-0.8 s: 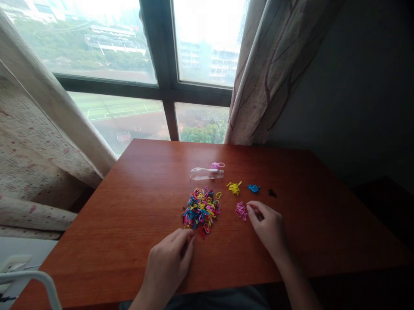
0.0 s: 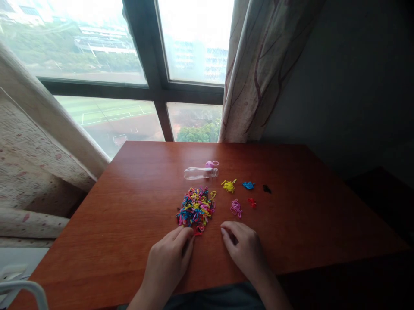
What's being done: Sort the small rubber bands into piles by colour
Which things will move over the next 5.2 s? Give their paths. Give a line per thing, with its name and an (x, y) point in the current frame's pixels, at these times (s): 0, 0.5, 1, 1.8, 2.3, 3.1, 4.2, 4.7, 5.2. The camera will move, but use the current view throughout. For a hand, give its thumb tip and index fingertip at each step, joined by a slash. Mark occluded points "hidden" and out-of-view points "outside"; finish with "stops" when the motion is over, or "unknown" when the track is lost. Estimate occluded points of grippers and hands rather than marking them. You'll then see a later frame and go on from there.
red rubber band: (198, 234) (230, 213) (256, 203) hidden hidden hidden hidden hidden hidden
yellow rubber band: hidden hidden hidden hidden (205, 219) (203, 225) (200, 232) (205, 226) (233, 183)
left hand: (191, 237)/(194, 239) (220, 213)/(221, 216) (251, 203)/(251, 205) (191, 238)/(196, 236) (191, 237)/(196, 236) (192, 237)/(195, 237) (188, 232)/(190, 231) (190, 234)/(193, 234) (190, 235)/(194, 235)
right hand: (227, 230)/(220, 231) (226, 233)/(222, 239) (227, 233)/(223, 238) (217, 231)/(212, 233) (209, 225)/(206, 223) (210, 228)/(207, 232) (205, 235)/(203, 239) (210, 232)/(208, 235) (238, 187)/(237, 189)

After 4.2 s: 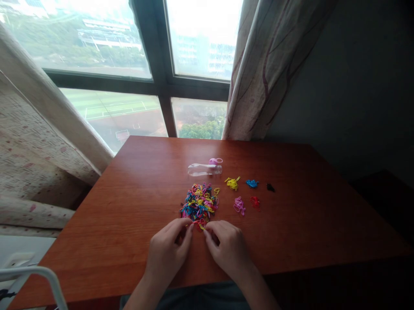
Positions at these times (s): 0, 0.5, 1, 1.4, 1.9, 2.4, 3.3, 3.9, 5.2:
yellow rubber band: (202, 227) (208, 222) (237, 181) (235, 181) hidden hidden hidden hidden hidden
red rubber band: (198, 225) (201, 225) (200, 226) (200, 226) (200, 226) (215, 225) hidden hidden hidden
left hand: (191, 227)/(193, 226) (193, 229)/(196, 229) (193, 230)/(197, 230) (193, 230)/(197, 231) (194, 230)/(197, 231) (209, 228)/(212, 229) (227, 206)/(230, 206) (185, 233)/(189, 229) (193, 234)/(195, 232)
right hand: (208, 230)/(205, 235) (213, 227)/(211, 231) (241, 184)/(240, 186) (239, 180)/(239, 182) (232, 205)/(228, 207) (220, 235)/(213, 239) (220, 234)/(214, 239) (215, 219)/(212, 219) (214, 222)/(207, 219)

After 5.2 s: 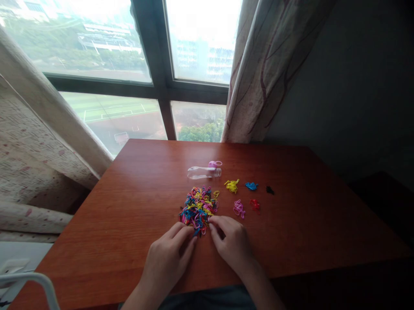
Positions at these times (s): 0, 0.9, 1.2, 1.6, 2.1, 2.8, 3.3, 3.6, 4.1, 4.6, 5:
blue rubber band: (197, 232) (200, 237) (203, 238) (256, 188) (254, 186) hidden hidden hidden hidden hidden hidden
pink rubber band: hidden hidden hidden hidden hidden (199, 228) (217, 210) (237, 202) (237, 204) hidden hidden
left hand: (193, 238)/(195, 236) (194, 241)/(196, 241) (193, 240)/(195, 239) (193, 240)/(195, 238) (193, 240)/(195, 238) (198, 231)/(199, 231) (215, 212)/(217, 214) (233, 202)/(234, 204) (231, 202)/(232, 204) (192, 237)/(195, 239) (194, 238)/(197, 237)
right hand: (214, 226)/(207, 223) (206, 238)/(202, 239) (212, 237)/(208, 240) (260, 187)/(259, 189) (259, 186)/(257, 187) (230, 227)/(223, 227) (222, 239)/(217, 244) (223, 240)/(216, 243) (225, 239)/(217, 240) (215, 230)/(212, 231) (217, 228)/(213, 230)

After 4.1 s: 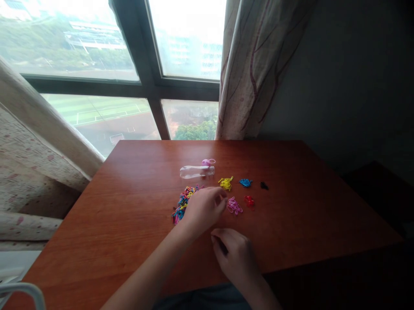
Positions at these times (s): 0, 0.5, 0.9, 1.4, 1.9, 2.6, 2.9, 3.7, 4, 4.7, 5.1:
black rubber band: hidden (204, 225) (205, 223) (266, 190) (266, 188) hidden hidden hidden hidden hidden hidden
blue rubber band: hidden hidden hidden hidden hidden hidden hidden (189, 232) (191, 227) (248, 181) hidden
left hand: (224, 200)/(225, 202) (185, 237)/(188, 239) (186, 238)/(190, 238) (186, 238)/(191, 239) (187, 238)/(191, 239) (185, 237)/(190, 234) (186, 238)/(190, 232) (184, 238)/(188, 236) (188, 230)/(191, 230) (243, 183)/(245, 183) (202, 204)/(206, 203)
right hand: (218, 238)/(211, 239) (209, 229)/(206, 230) (211, 227)/(207, 229) (268, 192)/(269, 194) (269, 191)/(269, 191) (220, 222)/(215, 224) stops

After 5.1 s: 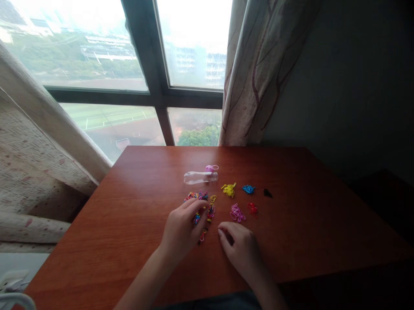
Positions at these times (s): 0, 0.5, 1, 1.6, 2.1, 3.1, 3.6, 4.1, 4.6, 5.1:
red rubber band: hidden (193, 239) (193, 239) (194, 238) (216, 220) hidden hidden hidden hidden hidden
black rubber band: hidden hidden hidden hidden hidden hidden (205, 230) (207, 232) (259, 206) (270, 195)
left hand: (206, 210)/(210, 209) (187, 245)/(192, 242) (186, 243)/(191, 243) (187, 243)/(190, 245) (213, 223)/(213, 226) (212, 214)/(217, 215) (187, 240)/(193, 238) stops
right hand: (223, 230)/(218, 233) (216, 236)/(211, 239) (216, 236)/(210, 238) (217, 237)/(211, 239) (217, 238)/(213, 243) (216, 238)/(212, 241) (213, 232)/(208, 233) (212, 235)/(209, 239) (261, 209)/(260, 210) (273, 195)/(272, 195)

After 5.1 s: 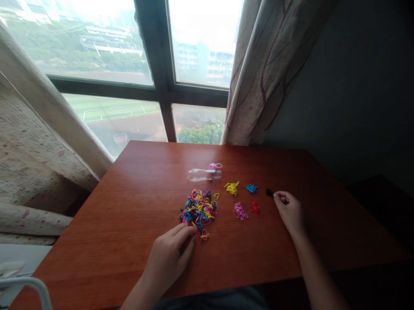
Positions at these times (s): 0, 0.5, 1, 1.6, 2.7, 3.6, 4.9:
yellow rubber band: (204, 237) (204, 237) (204, 237) (205, 236) (230, 185) hidden hidden
red rubber band: hidden hidden hidden hidden (204, 234) (205, 235) (254, 209)
left hand: (193, 238)/(198, 236) (192, 237)/(197, 237) (195, 238)/(199, 239) (200, 238)/(202, 240) (227, 187)/(229, 188) (195, 237)/(202, 235) (195, 237)/(201, 236)
right hand: (275, 194)/(274, 195) (263, 207)/(261, 208) (225, 231)/(220, 234) (225, 231)/(220, 233) (222, 234)/(214, 236) (211, 236)/(208, 238) (256, 218)/(253, 218)

